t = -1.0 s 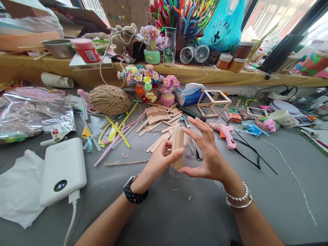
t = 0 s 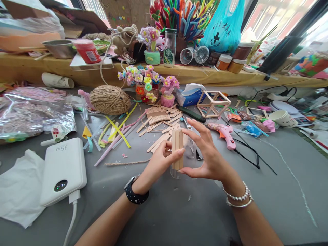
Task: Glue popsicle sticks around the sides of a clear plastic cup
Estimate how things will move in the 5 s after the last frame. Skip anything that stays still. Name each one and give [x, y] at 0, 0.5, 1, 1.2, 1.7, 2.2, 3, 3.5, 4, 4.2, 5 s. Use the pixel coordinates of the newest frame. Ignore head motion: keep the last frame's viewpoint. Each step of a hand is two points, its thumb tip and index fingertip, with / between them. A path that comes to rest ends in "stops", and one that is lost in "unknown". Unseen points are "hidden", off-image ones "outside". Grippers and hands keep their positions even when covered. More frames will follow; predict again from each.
clear plastic cup with glued popsicle sticks: [181, 152] [182, 154] [181, 156] [180, 156] [166, 139] [168, 136] [176, 146] [174, 145] [175, 148] [176, 151] [178, 154]
left hand: [184, 148]/[178, 144] [184, 153]/[175, 147] [183, 153]/[175, 148] [183, 152]/[177, 144] [165, 136]/[170, 132] [169, 137]/[168, 130] [177, 143]/[174, 135] [174, 141]/[174, 135] [175, 142]/[174, 136] [176, 145]/[176, 139] [180, 149]/[178, 142]
right hand: [180, 169]/[182, 132] [180, 172]/[186, 128] [180, 171]/[180, 134] [180, 173]/[178, 135] [174, 165]/[179, 129] [178, 159]/[175, 134] [179, 175]/[174, 136] [170, 174]/[171, 135] [175, 166]/[173, 136] [177, 170]/[180, 131] [177, 171]/[180, 130]

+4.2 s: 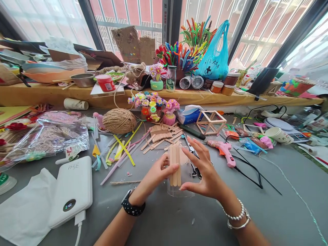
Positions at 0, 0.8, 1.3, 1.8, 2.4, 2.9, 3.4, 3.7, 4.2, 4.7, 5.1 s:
clear plastic cup with glued popsicle sticks: [179, 169] [180, 172] [181, 172] [180, 172] [181, 173] [184, 176] [184, 178] [183, 177] [180, 172] stops
left hand: [179, 164]/[178, 157] [183, 168]/[181, 160] [183, 168]/[181, 160] [183, 169]/[181, 162] [183, 169]/[178, 162] [185, 173]/[180, 167] [185, 174]/[180, 166] [185, 173]/[180, 165] [182, 167]/[179, 158] stops
right hand: [180, 189]/[182, 150] [180, 191]/[182, 149] [179, 191]/[181, 150] [179, 191]/[181, 150] [178, 197]/[183, 149] [179, 197]/[181, 153] [179, 200]/[180, 152] [177, 198]/[179, 150] [176, 194]/[182, 146] stops

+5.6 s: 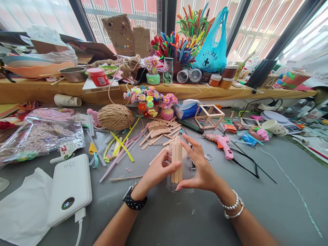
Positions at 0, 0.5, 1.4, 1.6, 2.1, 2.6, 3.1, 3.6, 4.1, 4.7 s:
clear plastic cup with glued popsicle sticks: [179, 166] [178, 166] [179, 167] [180, 167] [180, 174] [182, 168] [179, 154] [178, 156] [179, 150] [169, 152]
left hand: [181, 162]/[177, 152] [180, 163]/[177, 153] [181, 163]/[176, 154] [181, 162]/[177, 154] [180, 163]/[180, 164] [166, 151]/[174, 148] [173, 152]/[166, 139] [173, 152]/[166, 144] [164, 147]/[160, 145] [177, 165]/[169, 140]
right hand: [175, 190]/[180, 141] [175, 190]/[182, 139] [176, 190]/[179, 141] [180, 199]/[181, 140] [193, 155]/[191, 146] [193, 150]/[190, 140] [191, 149]/[191, 139] [188, 151]/[186, 142] [193, 148]/[194, 138] [182, 161]/[182, 140]

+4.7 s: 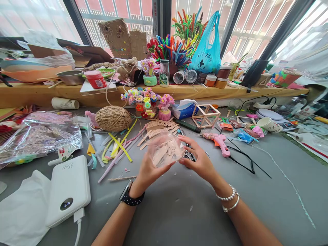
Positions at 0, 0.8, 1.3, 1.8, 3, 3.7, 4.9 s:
clear plastic cup with glued popsicle sticks: [166, 150] [177, 147] [175, 148] [174, 150] [172, 151] [173, 151] [165, 146]
left hand: [174, 163]/[166, 139] [182, 170]/[169, 137] [182, 163]/[176, 142] [179, 157]/[179, 144] [172, 152]/[177, 145] [175, 156]/[175, 148] [176, 153]/[169, 149]
right hand: [179, 159]/[178, 139] [178, 156]/[177, 150] [181, 151]/[179, 145] [181, 149]/[178, 145] [180, 150]/[176, 144] [182, 149]/[175, 143] [182, 155]/[181, 142]

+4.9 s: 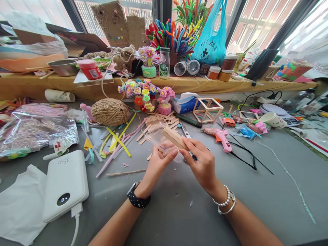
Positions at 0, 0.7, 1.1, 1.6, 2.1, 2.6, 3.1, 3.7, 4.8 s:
clear plastic cup with glued popsicle sticks: [165, 141] [174, 151] [174, 151] [175, 152] [178, 151] [178, 153] [178, 152] [179, 153] [161, 137]
left hand: [176, 149]/[169, 144] [182, 155]/[180, 140] [181, 154]/[182, 143] [176, 150]/[179, 143] [177, 150]/[178, 137] [178, 151]/[179, 136] [177, 153]/[178, 137] [176, 153]/[178, 138] [154, 140]/[165, 134]
right hand: [183, 150]/[181, 138] [182, 149]/[182, 134] [181, 149]/[184, 132] [184, 144]/[181, 134] [186, 143]/[182, 133] [186, 144]/[182, 134] [186, 144]/[181, 135] [186, 145]/[182, 135] [196, 137]/[189, 130]

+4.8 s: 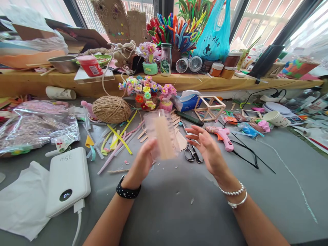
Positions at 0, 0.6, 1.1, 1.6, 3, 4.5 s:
clear plastic cup with glued popsicle sticks: [161, 135] [134, 126] [139, 128] [153, 134] [148, 130] [148, 130]
wooden popsicle stick: hidden hidden [176, 136] [191, 130] [179, 134] [170, 153]
left hand: [155, 138]/[166, 132] [125, 125]/[140, 123] [140, 128]/[145, 125] [157, 135]/[154, 131] [147, 142]/[136, 133] [173, 148]/[177, 151]
right hand: [198, 135]/[190, 128] [172, 149]/[170, 139] [176, 144]/[171, 143] [194, 137]/[191, 132] [188, 138]/[186, 134] [183, 147]/[182, 155]

